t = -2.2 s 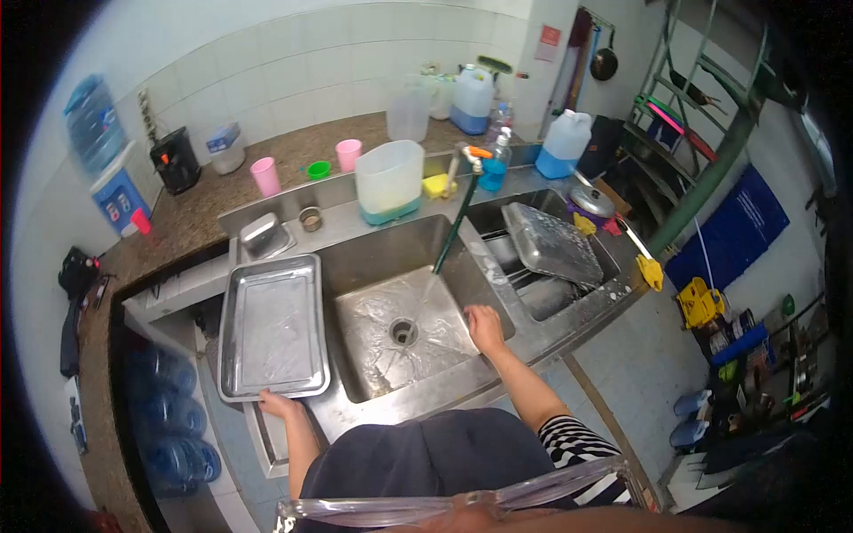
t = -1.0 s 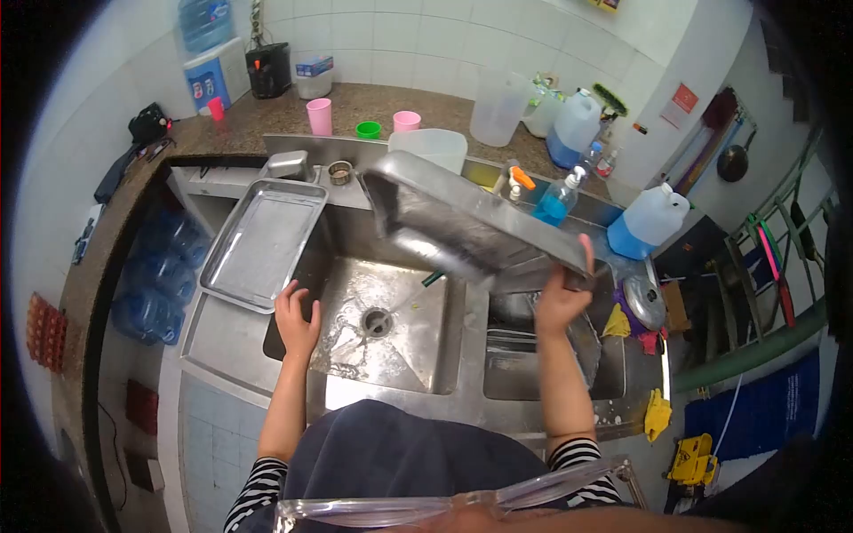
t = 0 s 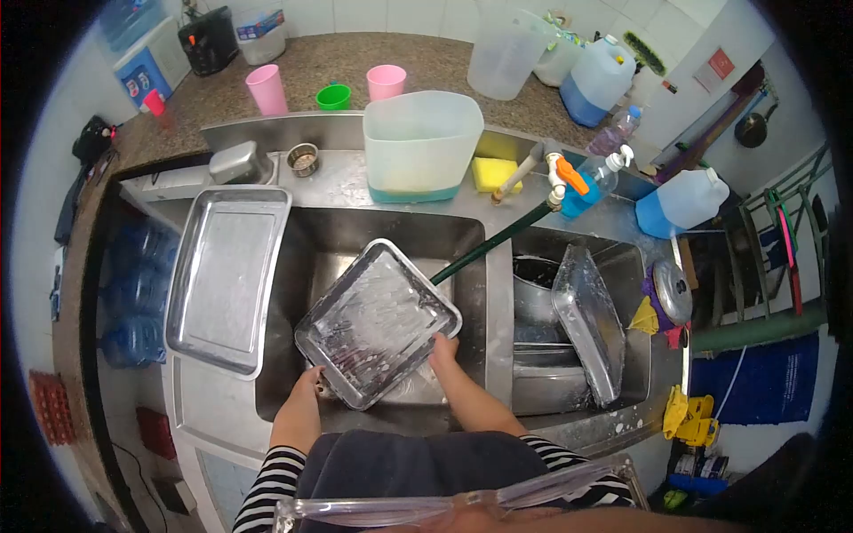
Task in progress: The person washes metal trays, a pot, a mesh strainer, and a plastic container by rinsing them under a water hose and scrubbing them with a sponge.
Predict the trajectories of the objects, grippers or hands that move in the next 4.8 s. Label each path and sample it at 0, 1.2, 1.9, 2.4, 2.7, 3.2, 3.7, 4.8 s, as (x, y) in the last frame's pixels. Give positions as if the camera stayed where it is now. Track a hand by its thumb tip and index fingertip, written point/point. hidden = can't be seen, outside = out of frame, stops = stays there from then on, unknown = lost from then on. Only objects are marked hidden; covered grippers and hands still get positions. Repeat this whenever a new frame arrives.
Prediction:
rectangular metal tray: (377, 322) (367, 336) (354, 347) (357, 330) (374, 326) (382, 323) (357, 311) (377, 334)
left hand: (322, 371)/(315, 381) (328, 369)/(325, 364) (306, 364)/(301, 360) (310, 341)/(302, 340) (335, 345)/(324, 332) (334, 348)/(331, 317) (328, 364)/(347, 325) (380, 388)/(402, 364)
right hand: (432, 334)/(440, 325) (427, 264)/(435, 260) (443, 271)/(470, 260) (430, 299)/(447, 288) (414, 295)/(420, 289) (406, 271)/(411, 267) (414, 293)/(418, 289) (410, 297)/(421, 293)

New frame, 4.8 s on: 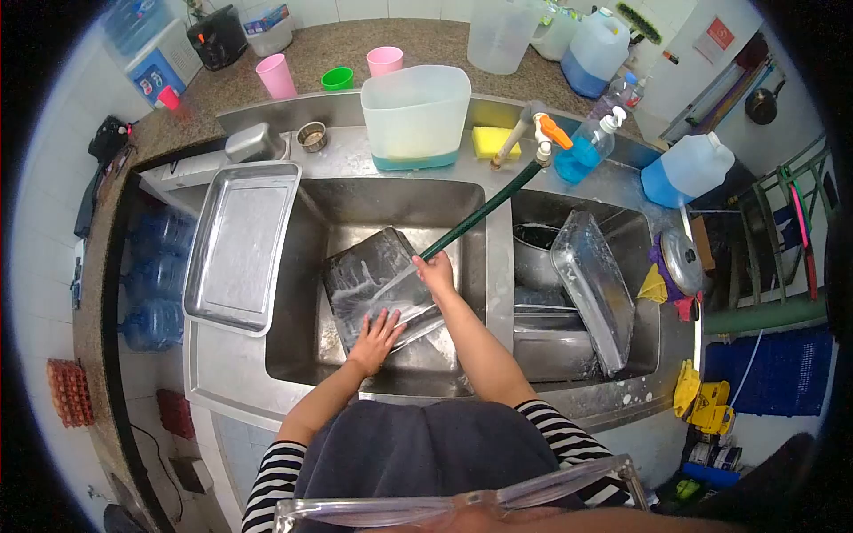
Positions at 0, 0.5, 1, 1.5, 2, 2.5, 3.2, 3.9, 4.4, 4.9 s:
rectangular metal tray: (380, 290) (376, 285) (372, 284) (372, 283) (377, 286) (373, 298) (380, 294) (383, 298) (388, 304) (385, 318)
left hand: (385, 347)/(405, 322) (372, 351)/(384, 311) (367, 349)/(379, 309) (369, 353)/(370, 308) (376, 353)/(382, 312) (355, 363)/(370, 323) (370, 360)/(382, 315) (366, 362)/(389, 334) (377, 356)/(394, 338) (348, 354)/(365, 327)
right hand: (413, 257)/(423, 254) (415, 290)/(436, 275) (401, 309)/(405, 293) (404, 299)/(407, 291) (408, 260)/(410, 260) (426, 229)/(428, 236) (418, 275)/(416, 277) (363, 294)/(369, 273) (348, 265)/(350, 263) (419, 283)/(423, 276)

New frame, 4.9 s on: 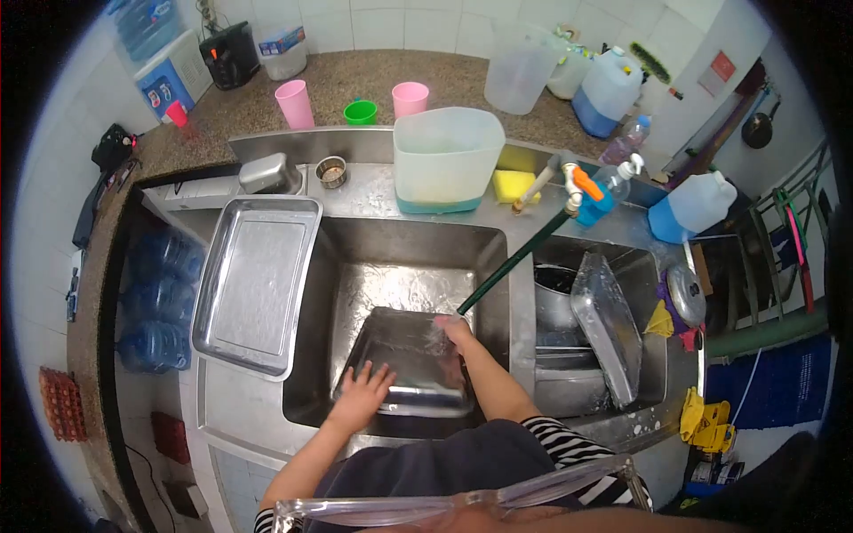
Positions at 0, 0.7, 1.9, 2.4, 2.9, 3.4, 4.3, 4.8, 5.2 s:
rectangular metal tray: (407, 362) (381, 360) (248, 298) (245, 287) (254, 283) stops
rectangular metal tray: (609, 325) (609, 325) (608, 325) (640, 323) (665, 294) (431, 279) (381, 350) (390, 339) (392, 332)
left hand: (374, 400)/(392, 374) (331, 357)/(340, 333) (246, 374)/(245, 365) (244, 358)/(227, 372) (296, 369)/(264, 367) (363, 395)/(366, 380) (364, 385)/(353, 377) (360, 371)/(361, 364) (361, 363)/(332, 353)
right hand: (437, 325)/(440, 318) (463, 311)/(467, 307) (600, 366)/(621, 340) (656, 344)/(667, 318) (715, 406)/(735, 390) (500, 325)/(506, 307) (437, 307)/(435, 310) (445, 323)/(438, 323) (434, 314)/(426, 313)

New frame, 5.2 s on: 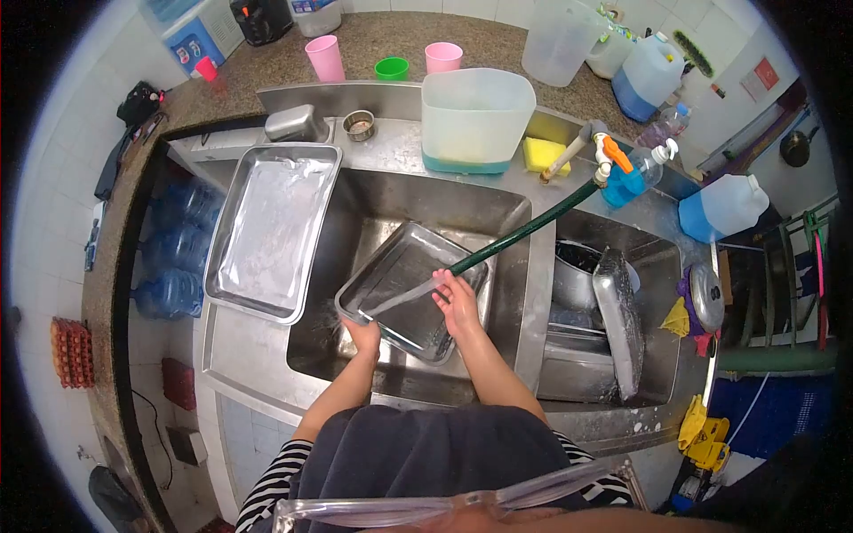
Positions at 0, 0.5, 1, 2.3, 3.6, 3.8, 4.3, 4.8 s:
rectangular metal tray: (407, 290) (420, 298) (429, 294) (401, 316) (424, 288) (421, 298) (410, 280) (404, 275)
green water hose: (525, 231) (522, 217) (527, 230) (536, 217) (532, 236) stops
left hand: (371, 318)/(343, 305) (352, 320)/(348, 307) (365, 324)/(370, 295) (337, 349)/(337, 324) (392, 332)/(402, 321) (391, 348)/(407, 337) (378, 336)/(387, 305) (368, 337)/(370, 302)
right hand: (448, 273)/(441, 272) (440, 240)/(441, 242) (448, 273)/(444, 274) (466, 244)/(470, 249) (468, 299)/(480, 305) (492, 113)/(492, 115) (448, 133)/(442, 127) (469, 120)/(468, 120)

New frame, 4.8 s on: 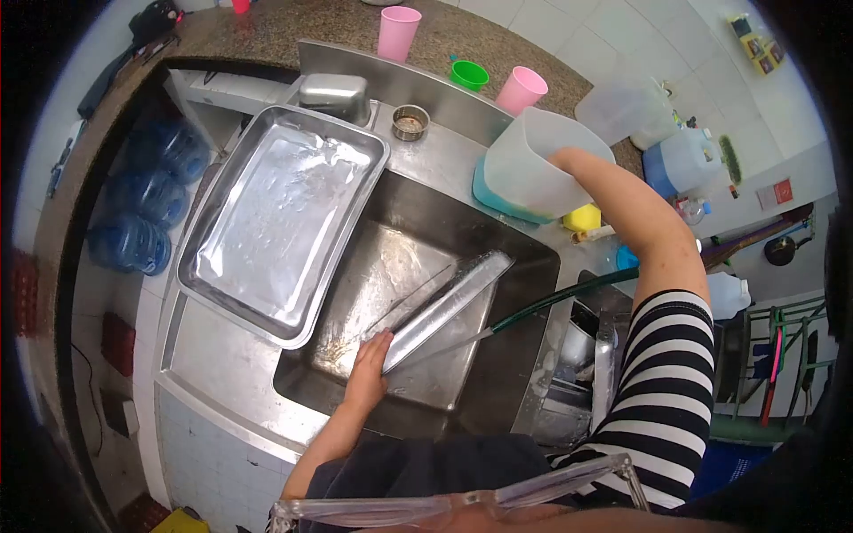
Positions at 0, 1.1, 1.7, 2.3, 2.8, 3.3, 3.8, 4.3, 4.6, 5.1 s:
rectangular metal tray: (433, 313) (443, 338) (445, 334) (455, 338) (443, 349) (437, 389) (421, 394) (446, 394) (448, 389) (437, 393)
yellow-green sponge: hidden (422, 317) (385, 361) (445, 319) (485, 289) (346, 377) (399, 357) (589, 145) hidden hidden
left hand: (378, 373)/(391, 337) (378, 378)/(388, 350) (366, 368)/(366, 335) (381, 368)/(375, 348) (371, 388)/(397, 372) (362, 421)/(391, 413) (362, 415)/(389, 407) (356, 417)/(386, 408) (352, 413)/(378, 396) (359, 399)/(398, 394)
right hand: (540, 165)/(536, 163) (435, 306)/(419, 296) (394, 366)/(384, 361) (370, 373)/(369, 368) (490, 289)/(485, 283) (346, 382)/(332, 369) (402, 367)/(397, 362) (591, 134)/(596, 128) (531, 297)/(540, 294) (499, 312)/(506, 308)

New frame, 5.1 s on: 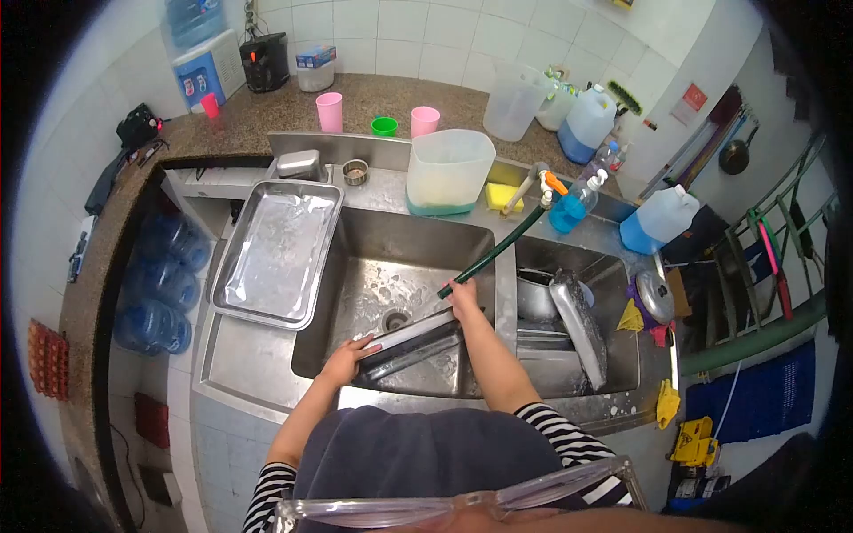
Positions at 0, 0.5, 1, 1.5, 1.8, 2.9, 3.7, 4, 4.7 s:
rectangular metal tray: (412, 344) (411, 337) (399, 344) (401, 353) (406, 351) (388, 307) (400, 331) (398, 322) (401, 313)
green water hose: (496, 252) (490, 249) (497, 246) (490, 247) (486, 244) (490, 235) stops
left hand: (354, 361)/(381, 348) (384, 343)/(396, 317) (364, 366)/(381, 337) (383, 379)/(403, 345) (389, 367)/(407, 335) (359, 293)/(355, 291) (355, 327)/(354, 331) (361, 323)/(358, 323) (375, 319)/(378, 307)
right hand: (449, 280)/(455, 277) (436, 290)/(444, 287) (447, 300)/(463, 290) (439, 292)/(446, 296) (434, 288)/(439, 295) (430, 263)/(422, 272) (434, 260)/(433, 271) (432, 272)/(426, 277) (431, 278)/(424, 282)

